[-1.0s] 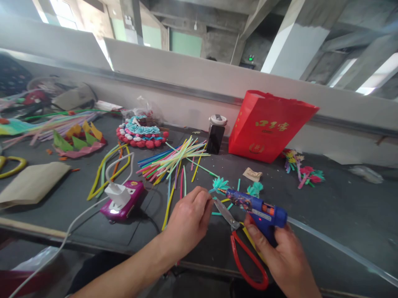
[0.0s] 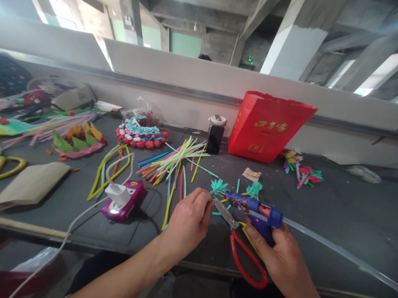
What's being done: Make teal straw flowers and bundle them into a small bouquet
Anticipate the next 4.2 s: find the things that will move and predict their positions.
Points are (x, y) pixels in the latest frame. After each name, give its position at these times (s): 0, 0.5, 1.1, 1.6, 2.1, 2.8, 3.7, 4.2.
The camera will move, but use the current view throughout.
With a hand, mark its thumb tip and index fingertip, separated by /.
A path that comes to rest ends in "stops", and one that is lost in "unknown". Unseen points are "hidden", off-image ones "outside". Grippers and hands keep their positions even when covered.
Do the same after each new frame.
teal straw flower with blue stem: (217, 188) (217, 188) (217, 188) (218, 188) (214, 183) (215, 186) (228, 200) (226, 202)
blue hot glue gun: (258, 213) (259, 214) (259, 213) (262, 205) (258, 221) (251, 222) hidden hidden
left hand: (211, 203)/(214, 207) (211, 203)/(214, 207) (211, 202)/(213, 207) (211, 198)/(210, 204) (206, 194)/(206, 201) (207, 193)/(206, 200) (220, 210)/(220, 214) (220, 209)/(218, 211)
right hand: (249, 224)/(249, 216) (250, 224)/(250, 217) (249, 225)/(248, 217) (259, 219)/(252, 219) (259, 235)/(264, 242) (258, 225)/(264, 234) (230, 211)/(226, 207) (236, 210)/(233, 210)

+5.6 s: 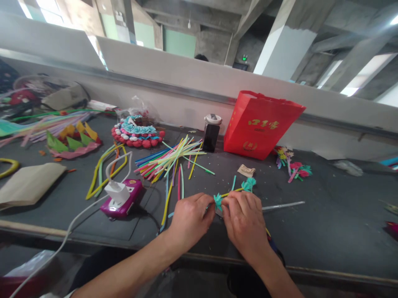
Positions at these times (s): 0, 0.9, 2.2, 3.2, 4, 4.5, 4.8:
teal straw flower with blue stem: (218, 201) (217, 202) (231, 294) outside outside outside outside
left hand: (211, 205)/(215, 207) (211, 206)/(215, 209) outside outside outside outside outside
right hand: (225, 204)/(223, 205) (225, 205)/(221, 205) outside outside outside outside outside

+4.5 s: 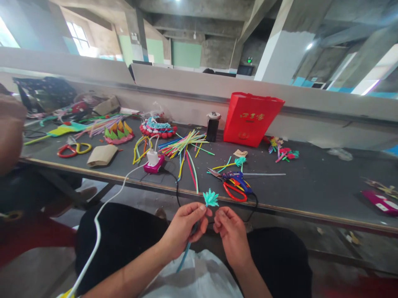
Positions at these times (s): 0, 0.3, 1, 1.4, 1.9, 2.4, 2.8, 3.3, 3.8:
teal straw flower with blue stem: (210, 201) (209, 200) (207, 199) (210, 204) (209, 203) (206, 203) (200, 197) (190, 153) (193, 143)
blue hot glue gun: (236, 177) (236, 177) (236, 177) (236, 177) (236, 177) (236, 177) (236, 177) (234, 175) (251, 171)
left hand: (207, 206)/(210, 215) (206, 206)/(208, 216) (206, 206)/(203, 213) (207, 208)/(208, 217) (206, 208)/(204, 213) (202, 205)/(204, 214) (196, 199)/(198, 208) (191, 159)/(190, 162) (191, 145)/(196, 148)
right hand: (219, 211)/(217, 216) (221, 211)/(220, 223) (223, 214)/(221, 215) (220, 202)/(220, 202) (254, 202)/(256, 222) (231, 208)/(230, 219) (241, 188)/(241, 188) (236, 179)/(239, 182) (252, 176)/(259, 180)

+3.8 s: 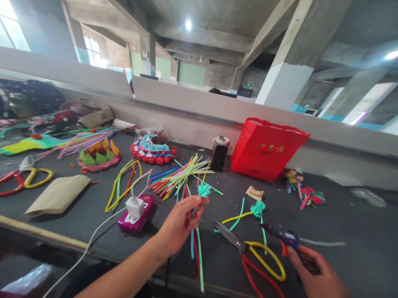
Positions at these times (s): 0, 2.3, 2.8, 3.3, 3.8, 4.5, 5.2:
teal straw flower with blue stem: (203, 193) (196, 189) (204, 196) (211, 203) stops
scissors with red and yellow handles: (242, 248) (237, 218) (229, 213) (224, 217) stops
left hand: (201, 197)/(208, 201) (200, 197)/(198, 199) (207, 205)/(204, 208) (213, 213)/(211, 215) stops
right hand: (291, 249)/(298, 250) (246, 241)/(228, 230) (214, 226)/(230, 206) (210, 237)/(226, 211) (207, 242)/(224, 211) (209, 239)/(223, 212) (210, 239)/(223, 214)

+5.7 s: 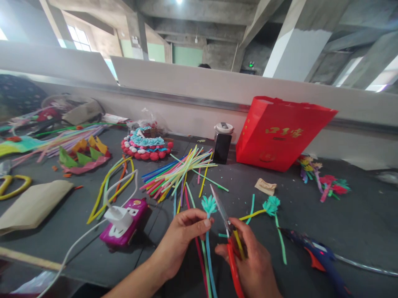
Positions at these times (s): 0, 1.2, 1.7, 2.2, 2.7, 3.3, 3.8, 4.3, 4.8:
left hand: (213, 222)/(210, 224) (216, 227)/(213, 226) (218, 229)/(215, 230) (218, 229)/(216, 230) (218, 229)/(214, 231) (217, 229)/(214, 232) (218, 229)/(215, 233) (219, 232)/(215, 235) (216, 228)/(214, 232)

